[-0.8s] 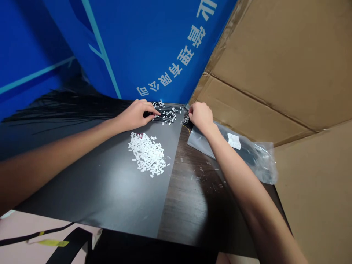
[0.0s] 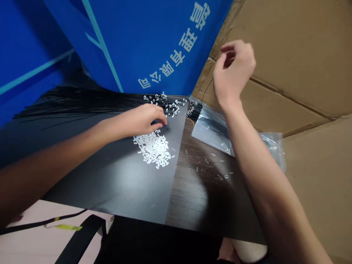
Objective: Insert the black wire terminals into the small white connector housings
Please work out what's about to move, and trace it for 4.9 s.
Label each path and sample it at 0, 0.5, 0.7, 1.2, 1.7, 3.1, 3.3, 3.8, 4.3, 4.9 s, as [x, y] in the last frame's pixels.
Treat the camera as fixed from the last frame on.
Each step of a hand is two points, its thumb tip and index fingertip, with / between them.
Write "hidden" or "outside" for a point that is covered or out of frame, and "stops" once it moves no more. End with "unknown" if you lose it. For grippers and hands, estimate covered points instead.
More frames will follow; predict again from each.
thin black wire: [206, 89] [210, 114] [212, 127] [219, 171] [212, 175] [193, 174] [219, 184] [196, 173] stops
left hand: [163, 125]/[166, 128] [160, 130]/[162, 134] [159, 130]/[160, 134] [182, 147]/[180, 150] [190, 175]/[192, 175] [193, 181]/[191, 179] [193, 178]/[192, 174] [191, 176]/[192, 171] stops

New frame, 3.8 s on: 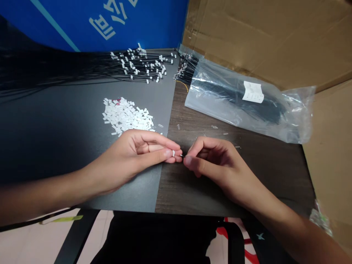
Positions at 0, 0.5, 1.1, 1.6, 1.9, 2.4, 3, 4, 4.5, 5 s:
thin black wire: [183, 156] [183, 156] [183, 156] [181, 161] [181, 163] [182, 163] [182, 162] [181, 166] [180, 166] [184, 142]
small white connector housing: [173, 153] [174, 151] [175, 152] [176, 153] [177, 159] [177, 159] [178, 159] [177, 165] [177, 165] [160, 115]
left hand: [179, 160]/[181, 152] [181, 160]/[182, 151] [181, 162]/[179, 153] [183, 165]/[178, 155] [182, 169]/[176, 160] [184, 169]/[176, 160] [185, 168]/[177, 162] [183, 167]/[178, 171] [185, 170]/[179, 173] [171, 125]/[162, 117]
right hand: [171, 166]/[193, 171] [173, 166]/[192, 168] [174, 170]/[192, 169] [171, 173]/[193, 174] [170, 177]/[194, 177] [169, 179]/[191, 176] [169, 178]/[193, 177] [167, 178]/[194, 180] [168, 181]/[189, 178] [172, 180]/[175, 166]

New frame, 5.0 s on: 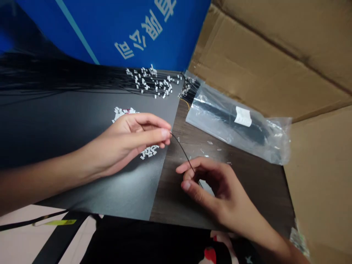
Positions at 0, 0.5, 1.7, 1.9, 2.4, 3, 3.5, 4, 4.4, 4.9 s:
thin black wire: [186, 155] [75, 133] hidden hidden hidden hidden hidden hidden hidden hidden
small white connector housing: [169, 132] [97, 36] hidden hidden hidden hidden hidden hidden hidden hidden
thin black wire: hidden hidden hidden [180, 92] hidden hidden [201, 174] [238, 176] [238, 181] [236, 180]
left hand: [177, 140]/[170, 133] [102, 38]/[96, 31] [163, 145]/[163, 146] [164, 148]/[165, 154] [167, 137]/[173, 142] [180, 150]/[171, 156] [178, 164]/[175, 163] [176, 168]/[176, 167] [179, 164]/[175, 163] [181, 163]/[177, 161]
right hand: [172, 188]/[175, 176] [166, 175]/[160, 172] [176, 95]/[177, 91] [187, 71]/[180, 70] unknown

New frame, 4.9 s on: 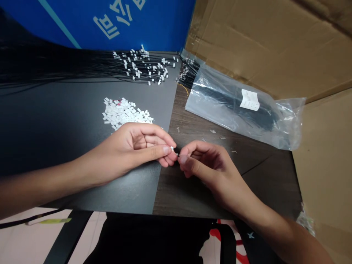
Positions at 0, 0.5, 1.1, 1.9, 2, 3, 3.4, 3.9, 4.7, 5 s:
small white connector housing: [172, 149] [172, 147] [169, 151] [168, 159] [168, 158] [169, 166] [169, 175] [170, 176] [170, 179] [170, 179]
left hand: [182, 155]/[176, 153] [179, 156]/[175, 149] [176, 161]/[180, 155] [180, 172]/[167, 164] [181, 171]/[169, 164] [178, 181]/[177, 166] [174, 188]/[178, 175] [174, 188]/[178, 178] [175, 192]/[179, 181] [175, 191]/[181, 180]
right hand: [166, 169]/[180, 168] [167, 171]/[181, 169] [165, 172]/[180, 171] [166, 170]/[182, 172] [165, 170]/[182, 172] [163, 183]/[180, 181] [165, 206]/[178, 189] [165, 205]/[177, 189] [165, 206]/[179, 192] [165, 206]/[180, 192]

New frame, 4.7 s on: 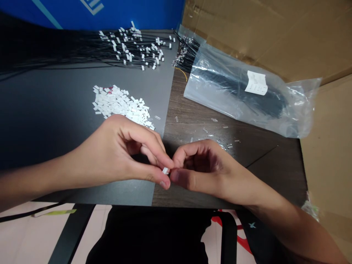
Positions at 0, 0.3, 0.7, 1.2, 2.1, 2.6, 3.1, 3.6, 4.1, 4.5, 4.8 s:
small white connector housing: [166, 171] [166, 171] [166, 168] [166, 171] [166, 172] [170, 161] [173, 154] [172, 156] [172, 160] stops
left hand: [172, 185]/[175, 173] [173, 184]/[178, 172] [172, 175]/[175, 173] [172, 177]/[177, 176] [174, 179]/[176, 178] [174, 172]/[183, 163] [173, 159]/[182, 153] [172, 159]/[183, 159] [171, 161]/[184, 164] [174, 161]/[180, 165] [177, 161]/[178, 166]
right hand: [160, 200]/[176, 185] [160, 201]/[177, 185] [156, 193]/[177, 183] [158, 188]/[177, 185] [160, 189]/[176, 184] [163, 174]/[185, 177] [165, 165]/[185, 171] [165, 169]/[188, 173] [161, 171]/[189, 174] [161, 172]/[186, 172] [160, 170]/[183, 172]

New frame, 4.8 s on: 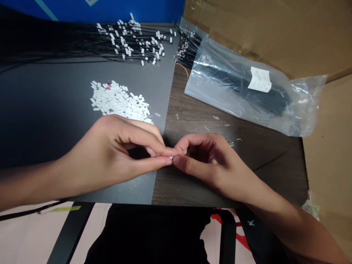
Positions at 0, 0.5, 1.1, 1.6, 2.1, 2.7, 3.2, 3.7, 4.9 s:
thin black wire: [256, 169] [260, 171] [257, 173] [267, 175] [170, 125] [64, 145] outside hidden hidden
small white connector housing: [171, 158] [172, 149] [170, 152] [170, 145] outside outside outside [112, 35] hidden
left hand: [177, 159]/[178, 164] [171, 151]/[188, 152] [171, 152]/[187, 156] [173, 152]/[180, 147] outside outside outside [116, 51]/[125, 51] [157, 129]/[154, 137]
right hand: [160, 169]/[183, 171] [157, 166]/[179, 164] [156, 162]/[178, 165] [159, 160]/[172, 157] [157, 203]/[147, 182] [142, 186]/[136, 174] [163, 68]/[168, 63] [169, 54]/[172, 52] unknown

